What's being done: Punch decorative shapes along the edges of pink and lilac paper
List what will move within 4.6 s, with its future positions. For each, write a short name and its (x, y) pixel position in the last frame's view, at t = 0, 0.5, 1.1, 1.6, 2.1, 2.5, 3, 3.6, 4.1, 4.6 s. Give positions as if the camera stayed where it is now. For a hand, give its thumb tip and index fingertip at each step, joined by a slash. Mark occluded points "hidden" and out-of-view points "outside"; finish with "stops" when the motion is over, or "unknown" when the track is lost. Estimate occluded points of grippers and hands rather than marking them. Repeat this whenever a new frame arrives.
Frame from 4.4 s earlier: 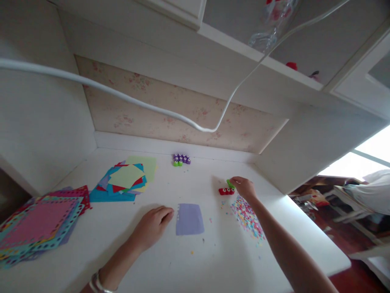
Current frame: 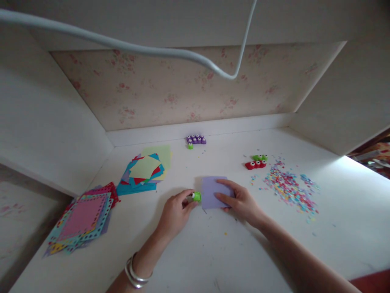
left hand: (194, 202)/(195, 193) (194, 204)/(196, 194) (194, 205)/(197, 194) (194, 205)/(199, 196) stops
right hand: (215, 194)/(215, 182) (215, 194)/(214, 183) (216, 195)/(214, 184) (215, 197)/(213, 185) (216, 200)/(214, 184) (217, 203)/(212, 191) stops

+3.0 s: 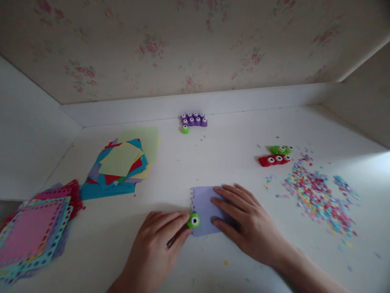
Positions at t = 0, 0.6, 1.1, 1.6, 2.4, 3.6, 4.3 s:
lilac paper square: (209, 210) (209, 212) (209, 213) (209, 213) (209, 212) (209, 213) (207, 220)
green craft punch: (193, 221) (193, 219) (194, 219) (194, 218) (193, 217) (176, 220) (198, 252)
left hand: (189, 229)/(192, 217) (187, 226)/(192, 215) (187, 225)/(192, 215) (187, 224)/(192, 214) (194, 215)/(196, 212) (176, 226)/(178, 213) (192, 262)/(190, 233)
right hand: (217, 220)/(211, 202) (218, 221)/(210, 202) (219, 220)/(211, 202) (218, 220)/(211, 202) (219, 219)/(211, 202) (221, 219)/(213, 199) (206, 280)/(193, 261)

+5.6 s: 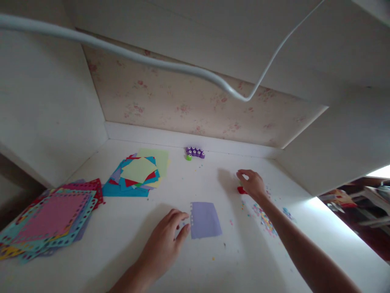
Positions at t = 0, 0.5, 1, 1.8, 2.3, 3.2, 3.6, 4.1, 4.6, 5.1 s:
lilac paper square: (205, 220) (205, 220) (205, 220) (207, 220) (213, 213) (210, 217) (211, 216) (210, 217) (204, 218) (204, 218)
green craft punch: (189, 157) (189, 157) (178, 183) (184, 221) (184, 221) (185, 225) (185, 222) (187, 225) (191, 232) (193, 236)
left hand: (187, 225)/(190, 220) (182, 219)/(187, 216) (178, 212)/(183, 212) (184, 224)/(188, 215) (184, 224)/(186, 215) (185, 226)/(188, 217) (185, 224)/(188, 215) (188, 228)/(191, 218) (192, 234)/(194, 223) (193, 233)/(196, 227)
right hand: (237, 174)/(236, 173) (188, 158)/(188, 154) (182, 181)/(179, 177) (211, 221)/(210, 205) (219, 211)/(218, 198) (215, 215)/(214, 203) (216, 213)/(214, 203) (214, 215)/(212, 204) (212, 231)/(204, 216) (210, 232)/(204, 215)

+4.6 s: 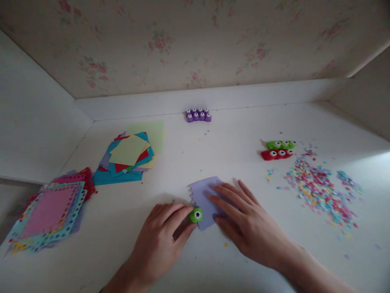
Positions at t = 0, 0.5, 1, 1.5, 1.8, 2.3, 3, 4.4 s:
lilac paper square: (208, 202) (210, 201) (210, 204) (210, 204) (210, 205) (210, 204) (212, 207) (207, 216)
green craft punch: (196, 216) (197, 217) (197, 219) (197, 218) (197, 217) (196, 216) (201, 225) (258, 158)
left hand: (193, 223)/(195, 210) (193, 222)/(198, 215) (192, 223)/(198, 219) (193, 223)/(197, 217) (193, 221)/(197, 219) (195, 221)/(197, 211) (197, 217)/(196, 222) (170, 220)/(188, 212)
right hand: (221, 216)/(210, 199) (220, 217)/(210, 197) (220, 218)/(210, 200) (219, 218)/(211, 200) (219, 218)/(210, 200) (220, 220)/(210, 201) (218, 223)/(210, 205) (263, 161)/(255, 157)

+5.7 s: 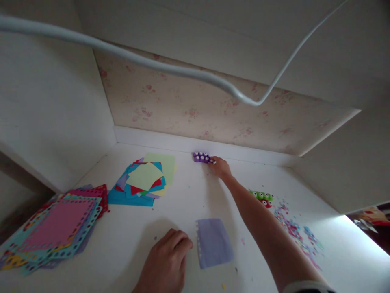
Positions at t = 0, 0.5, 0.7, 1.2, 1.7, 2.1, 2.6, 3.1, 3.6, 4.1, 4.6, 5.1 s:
lilac paper square: (214, 243) (214, 243) (214, 243) (217, 238) (222, 233) (222, 235) (221, 236) (220, 236) (221, 237) (215, 234) (213, 237) (213, 239)
purple craft punch: (212, 161) (195, 229) (191, 241) (195, 239) (200, 244) (201, 245) (203, 247) (203, 246) (204, 247) (206, 251) stops
left hand: (179, 252)/(193, 253) (180, 240)/(191, 226) (181, 248)/(192, 225) (191, 246)/(196, 235) (196, 251)/(200, 238) (198, 252)/(201, 240) (199, 253)/(203, 242) (201, 255)/(204, 241) (202, 255)/(203, 242) (203, 260)/(204, 246) (205, 259)/(205, 251) (203, 259)/(204, 251)
right hand: (210, 162)/(210, 160) (198, 229)/(192, 214) (198, 248)/(192, 223) (222, 239)/(219, 222) (226, 231)/(226, 213) (225, 234)/(226, 214) (224, 236)/(226, 216) (223, 237)/(225, 217) (224, 238)/(226, 217) (226, 247)/(221, 228) (221, 254)/(214, 241) (220, 256)/(212, 240)

